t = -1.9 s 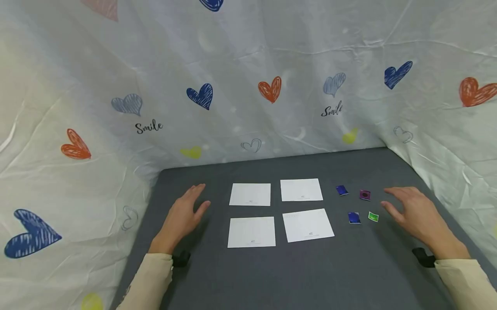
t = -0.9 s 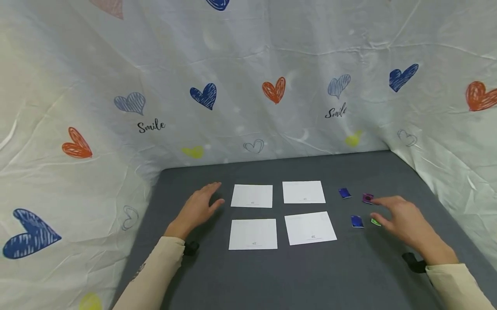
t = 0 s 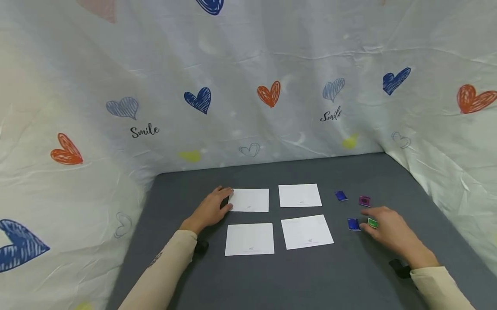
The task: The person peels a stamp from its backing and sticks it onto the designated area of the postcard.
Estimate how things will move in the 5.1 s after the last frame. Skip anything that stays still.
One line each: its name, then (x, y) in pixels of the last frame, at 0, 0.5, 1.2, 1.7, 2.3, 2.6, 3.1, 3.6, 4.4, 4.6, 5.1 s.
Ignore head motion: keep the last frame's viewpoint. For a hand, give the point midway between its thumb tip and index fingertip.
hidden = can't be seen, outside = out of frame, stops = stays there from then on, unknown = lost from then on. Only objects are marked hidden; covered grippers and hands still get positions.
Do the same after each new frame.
blue stamp: (353, 225) (353, 225) (353, 224) (353, 224) (352, 225) (354, 227) (354, 228) (351, 225) (333, 219) (328, 217) (315, 215)
right hand: (343, 218) (339, 219) (335, 222) (335, 222) (336, 221) (337, 220) (339, 220) (336, 217) (318, 209) (314, 208) (301, 206)

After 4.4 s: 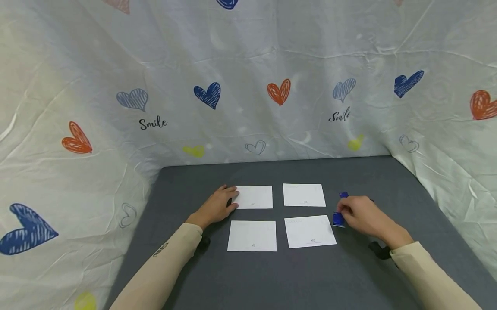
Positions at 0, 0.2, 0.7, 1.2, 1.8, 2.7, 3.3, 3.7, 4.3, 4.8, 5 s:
blue stamp: (339, 220) (333, 218) (320, 215) (310, 211) (299, 209) (288, 207) (282, 208) (278, 209) stops
left hand: (224, 197) (225, 197) (225, 198) (224, 198) (224, 197) (245, 198) (260, 205) (258, 208) stops
right hand: (323, 209) (319, 208) (306, 205) (296, 202) (285, 200) (274, 198) (268, 197) (264, 198) (267, 205) (266, 209) (266, 210)

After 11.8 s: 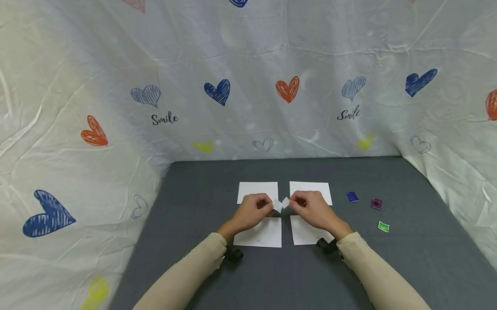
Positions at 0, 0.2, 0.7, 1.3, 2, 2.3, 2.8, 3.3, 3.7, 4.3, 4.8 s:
white stamp backing paper: (286, 203) (286, 202) (288, 200) (290, 198) (303, 195) (312, 196) (328, 199) (347, 208) (354, 214) (348, 223) (348, 225)
right hand: (274, 203) (275, 202) (278, 201) (281, 199) (294, 197) (302, 197) (318, 200) (336, 208) (343, 214) (336, 224) (335, 225)

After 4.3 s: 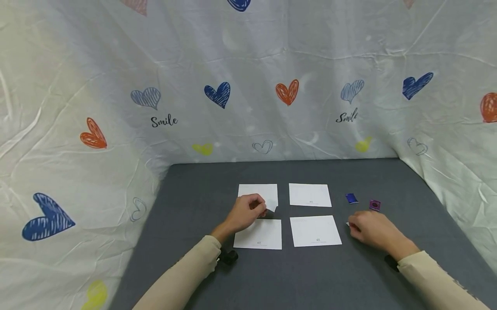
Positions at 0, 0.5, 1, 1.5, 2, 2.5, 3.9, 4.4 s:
right hand: (336, 225) (335, 227) (326, 221) (306, 214) (287, 213) (273, 212) (271, 210) (269, 209)

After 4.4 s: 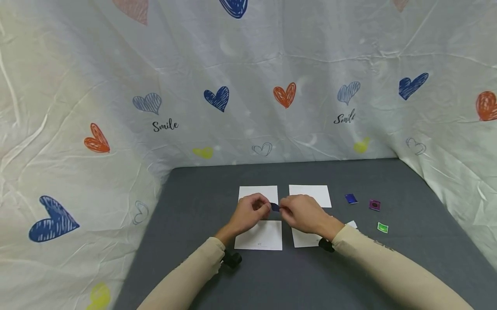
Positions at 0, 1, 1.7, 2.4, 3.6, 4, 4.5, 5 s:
blue stamp: (275, 207) (272, 205) (271, 191) (271, 183) (272, 188) stops
left hand: (255, 205) (253, 204) (251, 189) (252, 180) (252, 186) stops
right hand: (269, 210) (263, 206) (262, 191) (262, 184) (262, 187) stops

